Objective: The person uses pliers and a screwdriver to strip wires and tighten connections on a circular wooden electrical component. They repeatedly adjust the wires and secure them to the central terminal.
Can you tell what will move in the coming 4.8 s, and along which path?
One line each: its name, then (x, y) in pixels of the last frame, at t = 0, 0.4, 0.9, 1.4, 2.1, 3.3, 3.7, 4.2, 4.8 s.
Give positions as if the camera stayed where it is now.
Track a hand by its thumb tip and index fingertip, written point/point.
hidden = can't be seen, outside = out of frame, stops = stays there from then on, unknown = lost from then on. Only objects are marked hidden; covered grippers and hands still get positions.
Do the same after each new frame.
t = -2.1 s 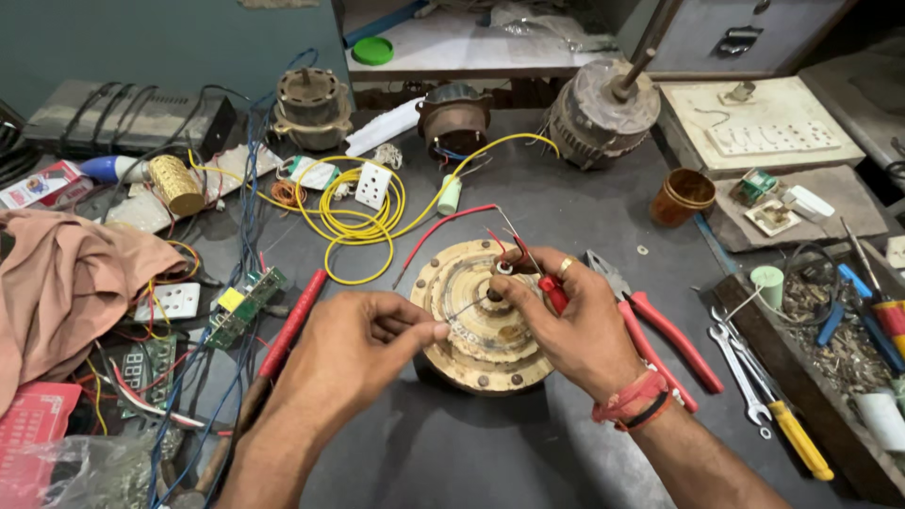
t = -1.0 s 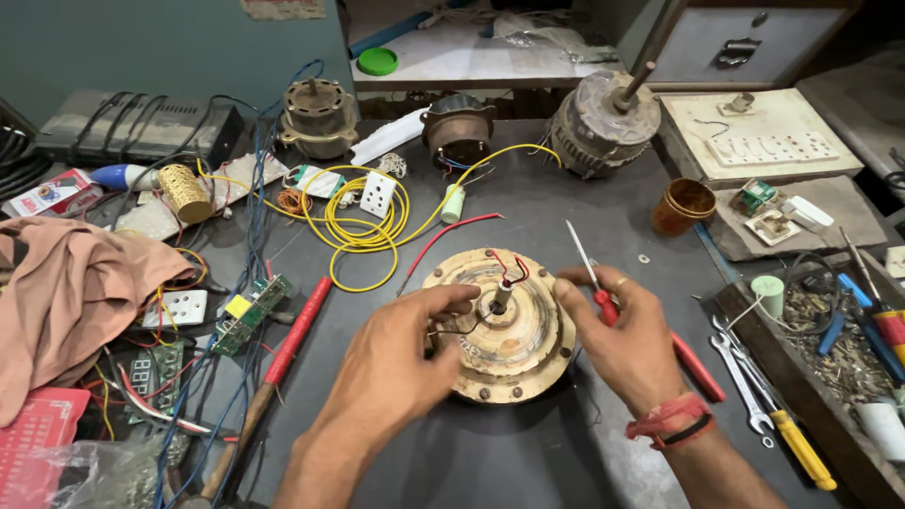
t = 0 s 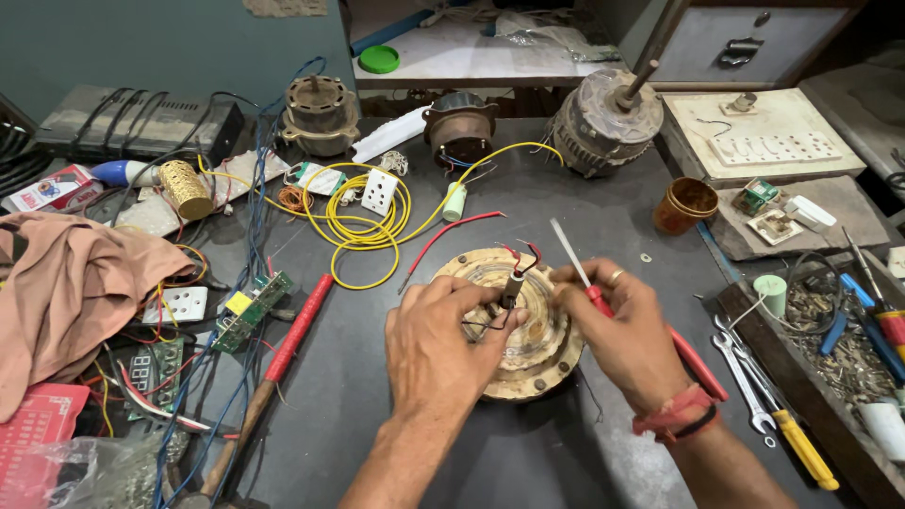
red-handled screwdriver: (590, 288) (606, 264) (620, 319) (597, 304) stops
thin black wire: (484, 325) (483, 327) (475, 319) (476, 318) (561, 327) (526, 329) (535, 328) (523, 319) (533, 326)
left hand: (521, 319)/(492, 299) (540, 327)/(492, 295) (508, 321)/(492, 299) (528, 323)/(492, 287) (553, 327)/(553, 315) (518, 316)/(529, 320) (525, 331)/(531, 322) (517, 325)/(516, 313) (527, 333)/(519, 319)
right hand: (561, 292)/(554, 287) (603, 283)/(596, 283) (602, 330)/(615, 315) (598, 321)/(601, 319) (578, 332)/(563, 327) (539, 347)/(533, 339) (545, 342)/(542, 333) (537, 338)/(536, 313) (541, 339)/(535, 334)

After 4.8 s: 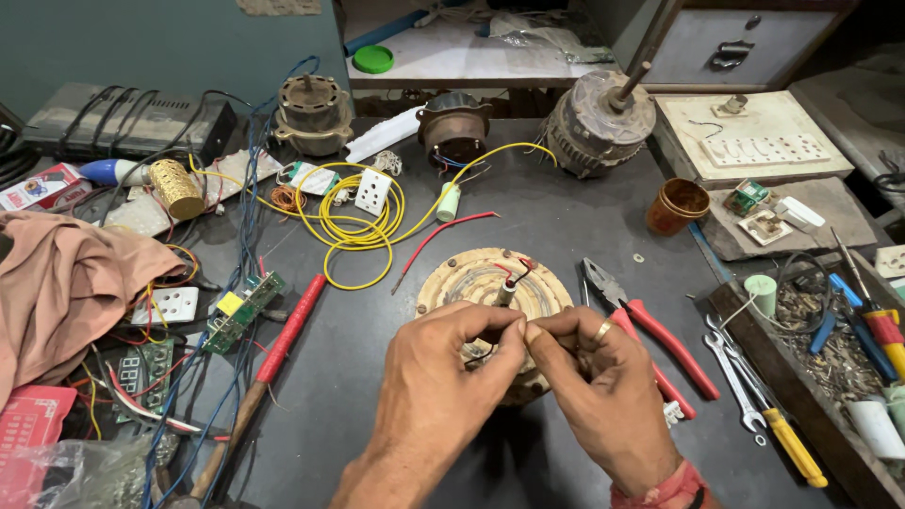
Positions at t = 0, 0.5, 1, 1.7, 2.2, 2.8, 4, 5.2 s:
thin black wire: (525, 325) (509, 326) (503, 344) (498, 354) (507, 311) (491, 296) (486, 274) (482, 299)
round cream fan motor with wire leads: (496, 325) (496, 325) (496, 325) (497, 327) (501, 305) (493, 295) (496, 301) (502, 309)
left hand: (518, 333)/(511, 318) (497, 317)/(492, 301) (489, 328)/(482, 311) (508, 300)/(502, 279) (507, 241)/(490, 262) (494, 219)/(481, 241) (505, 233)/(492, 257) (508, 260)/(503, 260)
right hand: (534, 338)/(528, 333) (532, 343)/(514, 333) (522, 333)/(508, 341) (525, 335)/(516, 337) (539, 294)/(527, 297) (517, 259)/(506, 266) (507, 263)/(500, 271) (521, 289)/(510, 289)

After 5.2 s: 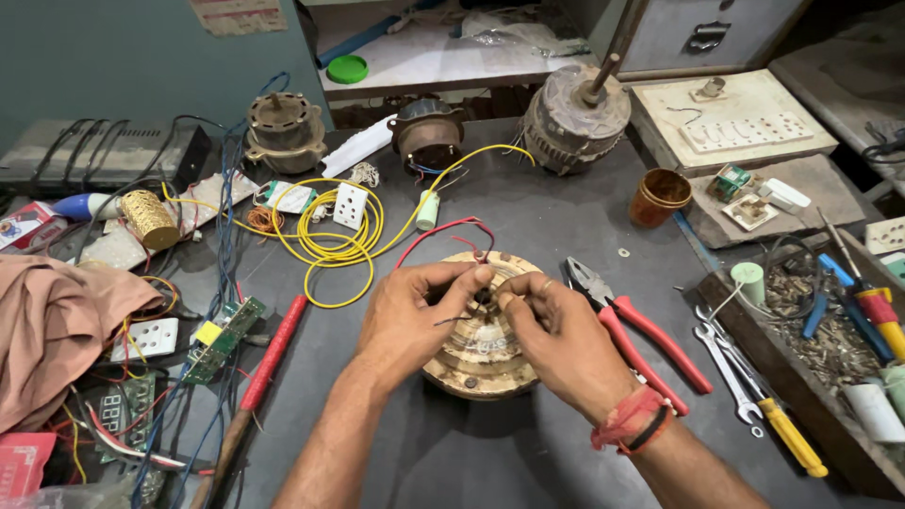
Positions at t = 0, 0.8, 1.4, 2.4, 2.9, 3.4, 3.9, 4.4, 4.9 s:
red-handled screwdriver: (582, 384) (582, 384) (582, 384) (582, 384) (582, 384) (581, 349) (599, 344) (563, 390) (550, 386)
thin black wire: (464, 314) (462, 331) (487, 327) (496, 333) (490, 338) (496, 349) (479, 348) (511, 362) (507, 358)
left hand: (485, 274)/(483, 273) (490, 293)/(486, 297) (487, 308)/(478, 315) (494, 330)/(485, 334) (491, 339)/(482, 338) (495, 341)/(485, 341) (495, 345)/(486, 341) (502, 340)/(491, 341) (503, 338)/(492, 340)
right hand: (503, 301)/(493, 301) (506, 310)/(495, 317) (509, 319)/(504, 337) (514, 334)/(515, 354) (510, 341)/(509, 362) (585, 327)/(588, 308) (589, 363)/(596, 334) (555, 395)/(560, 354) (543, 403)/(543, 355)

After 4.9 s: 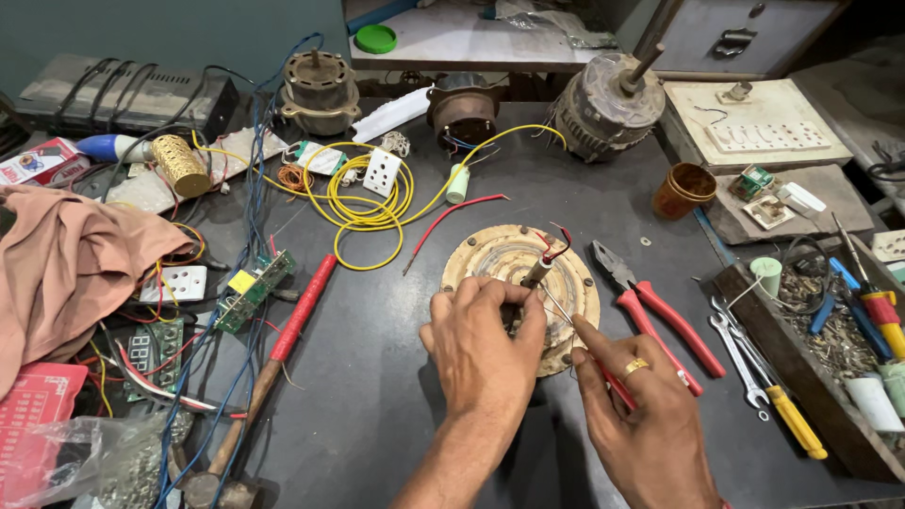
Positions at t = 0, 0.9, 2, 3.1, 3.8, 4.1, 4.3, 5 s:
red-handled screwdriver: (588, 348) (589, 341) (604, 327) (623, 296) (616, 288) (601, 318) (627, 305) (618, 320)
thin black wire: (549, 318) (529, 309) (561, 324) (528, 324) stops
left hand: (538, 302)/(526, 304) (541, 298)/(528, 295) (545, 305)/(530, 301) (555, 276)/(520, 247) (547, 256)/(560, 266) (549, 252)/(561, 276) (547, 248)/(560, 273) (541, 242)/(554, 258)
right hand: (574, 366)/(577, 321) (574, 360)/(574, 316) (596, 344)/(585, 307) (617, 309)/(589, 291) (615, 304)/(581, 286) (589, 337)/(557, 332) (623, 321)/(593, 306) (599, 330)/(582, 305)

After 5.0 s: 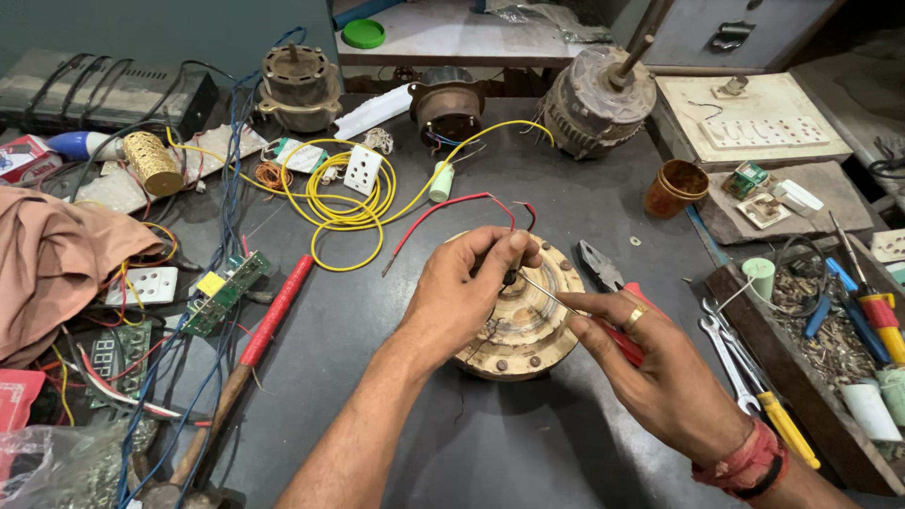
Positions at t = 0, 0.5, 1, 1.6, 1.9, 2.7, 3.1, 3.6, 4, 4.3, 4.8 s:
red-handled screwdriver: (594, 320) (591, 320) (586, 327) (589, 318) (588, 307) (594, 294) (582, 280) (583, 284) (581, 294) (584, 284) (583, 297)
left hand: (517, 238)/(531, 255) (519, 238)/(534, 254) (522, 239)/(537, 261) (523, 241)/(536, 268) (523, 240)/(540, 267) (532, 269)/(538, 260) (517, 256)/(524, 251) (519, 249)/(532, 257) (515, 241)/(529, 251) (520, 240)/(535, 250) (517, 245)/(537, 237)
right hand: (575, 330)/(560, 304) (570, 330)/(559, 300) (567, 332)/(561, 303) (574, 328)/(562, 299) (576, 322)/(554, 292) (586, 312)/(552, 280) (577, 299)/(541, 269) (572, 302)/(539, 272) (575, 312)/(546, 273) (581, 307)/(548, 270) (575, 311)/(546, 277)

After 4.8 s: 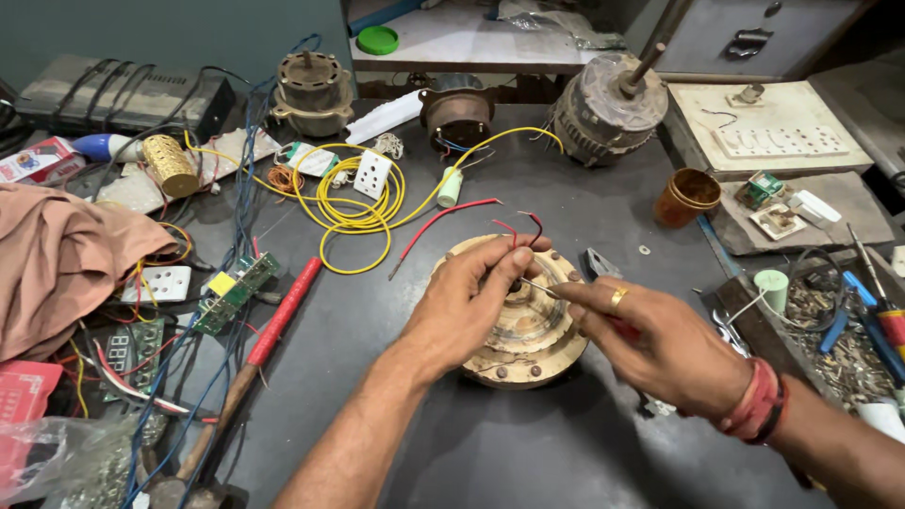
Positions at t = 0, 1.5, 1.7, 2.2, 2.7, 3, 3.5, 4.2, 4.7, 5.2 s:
red-handled screwdriver: (591, 308) (593, 307) (582, 301) (587, 314) (592, 290) (554, 281) (553, 284) (606, 325) (567, 334) (563, 336)
thin black wire: (493, 325) (493, 325) (493, 325) (493, 325) (492, 300) (495, 298) (500, 302) (491, 309) stops
left hand: (525, 255)/(545, 247) (534, 259)/(550, 271) (531, 259)/(549, 264) (514, 240)/(534, 239) (517, 295)/(498, 291) (512, 300)/(498, 286) (507, 304)/(501, 287) (514, 304)/(504, 293) stops
right hand: (582, 323)/(554, 287) (581, 324)/(553, 290) (600, 316)/(549, 275) (591, 340)/(563, 289) (558, 294)/(556, 270) (521, 284)/(518, 261) (520, 281)/(523, 280) (598, 337)/(581, 315) (565, 343)/(547, 324) (556, 345)/(535, 320)

